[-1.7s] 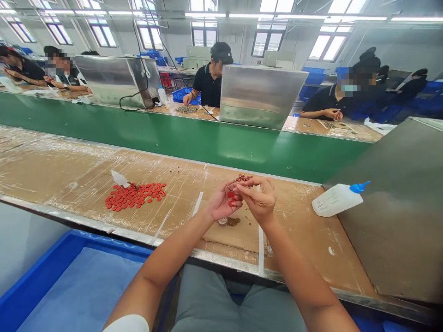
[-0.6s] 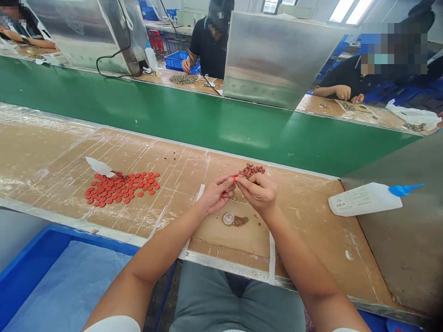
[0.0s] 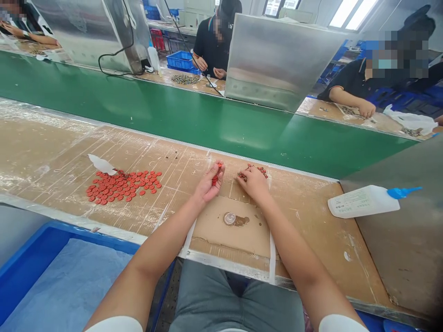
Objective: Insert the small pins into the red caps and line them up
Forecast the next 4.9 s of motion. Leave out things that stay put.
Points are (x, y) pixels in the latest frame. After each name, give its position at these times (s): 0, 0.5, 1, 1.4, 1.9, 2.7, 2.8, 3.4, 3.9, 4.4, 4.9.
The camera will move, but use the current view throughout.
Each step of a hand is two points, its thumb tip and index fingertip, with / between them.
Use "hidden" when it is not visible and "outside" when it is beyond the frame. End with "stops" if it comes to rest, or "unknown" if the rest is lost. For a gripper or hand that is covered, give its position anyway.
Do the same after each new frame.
handful of red caps: (215, 180) (215, 182) (214, 180) (214, 180) (213, 179) (204, 190) (199, 198) hidden hidden hidden hidden
red round cap: (220, 165) (220, 164) (220, 165) (220, 166) (219, 164) (210, 168) (204, 176) (208, 213) stops
small red and metal pin: hidden hidden hidden hidden hidden (246, 194) (244, 197) (237, 205) (234, 211) stops
left hand: (217, 167)/(218, 161) (219, 168)/(218, 161) (217, 166)/(217, 161) (217, 167)/(217, 162) (215, 165)/(216, 161) (204, 172)/(206, 165) (200, 181)/(201, 172) (206, 217)/(204, 209) stops
right hand: (237, 177)/(240, 175) (237, 180)/(235, 180) (239, 189)/(237, 185) (240, 186)/(238, 179) (235, 186)/(230, 183) (247, 198)/(248, 193) (245, 200)/(246, 196) (240, 207)/(240, 202) (237, 215)/(236, 210) stops

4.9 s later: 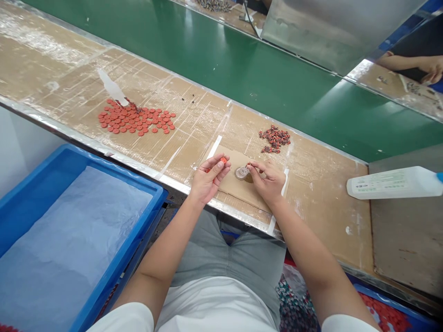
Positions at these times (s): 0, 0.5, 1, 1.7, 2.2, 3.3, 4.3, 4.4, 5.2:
red round cap: (224, 160) (233, 175) (234, 176) (235, 176) stops
small red and metal pin: (248, 166) (263, 165) (246, 174) (241, 176) (240, 176) (240, 175) (241, 180) stops
left hand: (222, 163)/(221, 155) (234, 179)/(231, 171) (234, 179)/(233, 171) (235, 180)/(233, 172) (234, 180)/(233, 173) (236, 181)/(232, 174) (237, 184)/(232, 181) stops
right hand: (249, 168)/(249, 165) (267, 165)/(264, 162) (246, 179)/(248, 173) (243, 180)/(246, 175) (242, 180)/(246, 176) (242, 180)/(244, 176) (241, 185)/(246, 181) (241, 185)/(245, 181) (244, 182)/(247, 175)

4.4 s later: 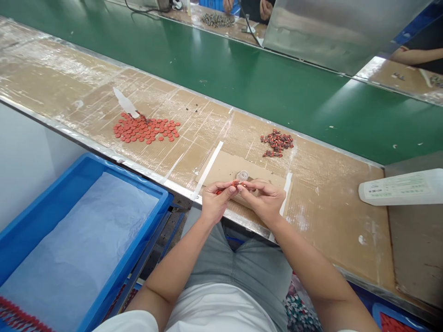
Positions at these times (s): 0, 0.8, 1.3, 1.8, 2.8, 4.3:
handful of red caps: (219, 192) (218, 192) (218, 193) (219, 195) (223, 203) (196, 179)
red round cap: (235, 184) (235, 183) (235, 187) (235, 195) (243, 184) hidden
small red and metal pin: (239, 184) (241, 182) (242, 185) (241, 192) (250, 183) hidden
left hand: (235, 188)/(231, 185) (235, 188)/(232, 182) (234, 190)/(231, 185) (235, 195)/(228, 193) (221, 180)/(232, 179) (187, 165)/(201, 158)
right hand: (239, 189)/(243, 185) (242, 186)/(246, 180) (241, 189)/(243, 183) (239, 196)/(241, 191) (249, 188)/(253, 181) (212, 125)/(212, 123)

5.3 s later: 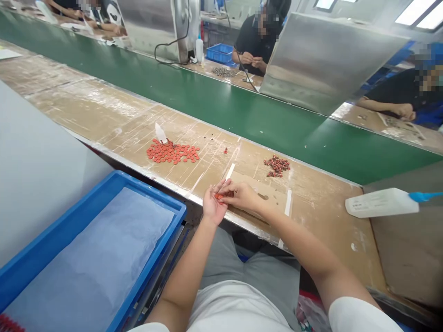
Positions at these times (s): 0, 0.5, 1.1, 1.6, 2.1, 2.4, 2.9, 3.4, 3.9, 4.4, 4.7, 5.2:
red round cap: hidden (247, 204) (266, 218) (255, 226) (239, 230) (237, 237) (239, 229) (234, 200) (232, 199) (238, 199) (245, 198) (246, 200)
small red and metal pin: hidden hidden hidden hidden hidden hidden hidden hidden (263, 174) (260, 182) (259, 184) (259, 186)
left hand: (213, 185)/(224, 180) (243, 204)/(246, 201) (265, 218)/(269, 216) (252, 229)/(253, 223) (236, 235)/(235, 228) (234, 242)/(234, 235) (236, 236)/(234, 227) (231, 204)/(231, 198) (230, 203)/(229, 197) (238, 202)/(237, 195) (245, 201)/(243, 194) (247, 203)/(246, 196)
right hand: (221, 201)/(219, 196) (249, 209)/(248, 203) (270, 225)/(269, 215) (291, 208)/(287, 200) (269, 177)/(266, 175) (269, 177)/(264, 176) (272, 177)/(266, 174) (270, 178)/(266, 179) (264, 174)/(262, 172) (264, 184)/(263, 178) (262, 186)/(262, 181) (262, 188)/(260, 184)

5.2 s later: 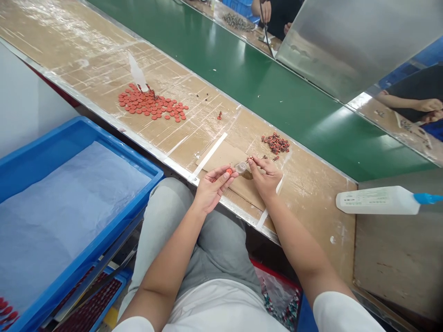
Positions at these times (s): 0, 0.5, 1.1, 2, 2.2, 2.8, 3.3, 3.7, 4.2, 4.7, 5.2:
small red and metal pin: (248, 160) (247, 159) (247, 160) (253, 167) (246, 172) (241, 175) stops
left hand: (229, 175)/(229, 167) (229, 175)/(227, 167) (229, 174)/(228, 167) (232, 176)/(233, 170) (233, 177)/(235, 171) (232, 177)/(235, 173) (233, 176)/(235, 173) (233, 177)/(235, 173) (233, 177)/(234, 174) (232, 179)/(232, 175) (235, 181)/(234, 175)
right hand: (251, 162)/(250, 158) (249, 162)/(249, 158) (248, 163)/(247, 159) (257, 169)/(258, 162) (247, 177)/(249, 169) (244, 180)/(244, 173) (243, 181)/(243, 175) (242, 181)/(242, 175) (241, 183)/(242, 174) (240, 182)/(239, 175) (241, 185)/(243, 177)

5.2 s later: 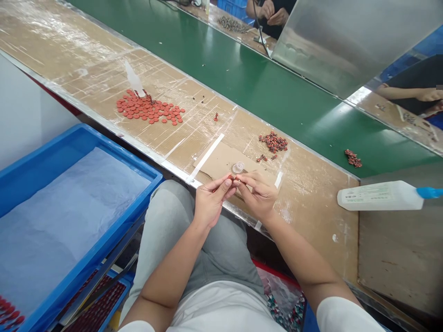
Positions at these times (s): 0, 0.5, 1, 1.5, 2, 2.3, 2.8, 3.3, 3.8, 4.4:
handful of red caps: hidden (215, 193) (208, 190) (202, 188) (197, 178) (199, 175) (200, 177) (197, 177) (197, 179) hidden
red round cap: (232, 177) (229, 179) (226, 177) (209, 170) (202, 163) (203, 161) (206, 163) (203, 163) (202, 162) (221, 168)
small red and metal pin: (235, 178) (233, 180) (230, 178) (210, 171) (201, 166) (203, 164) (205, 165) (203, 165) (202, 165) hidden
small bunch of red and metal pins: (354, 159) (354, 159) (354, 159) (354, 159) (340, 127) (324, 120) (292, 118) (291, 128) (289, 133) (286, 138)
left hand: (231, 181)/(230, 175) (235, 186)/(231, 176) (230, 182)/(226, 176) (207, 171)/(207, 169) (199, 166)/(200, 161) (199, 166)/(201, 158) (203, 166)/(203, 160) (201, 166)/(200, 160) (200, 166)/(199, 161) (218, 172)/(218, 168)
right hand: (237, 185)/(238, 177) (236, 186)/(236, 178) (232, 186)/(233, 178) (315, 142)/(343, 139) (317, 136)/(334, 137) (308, 130)/(310, 128) (279, 128)/(277, 124) (291, 127)/(283, 129) (294, 130)/(284, 129) (294, 144)/(289, 137)

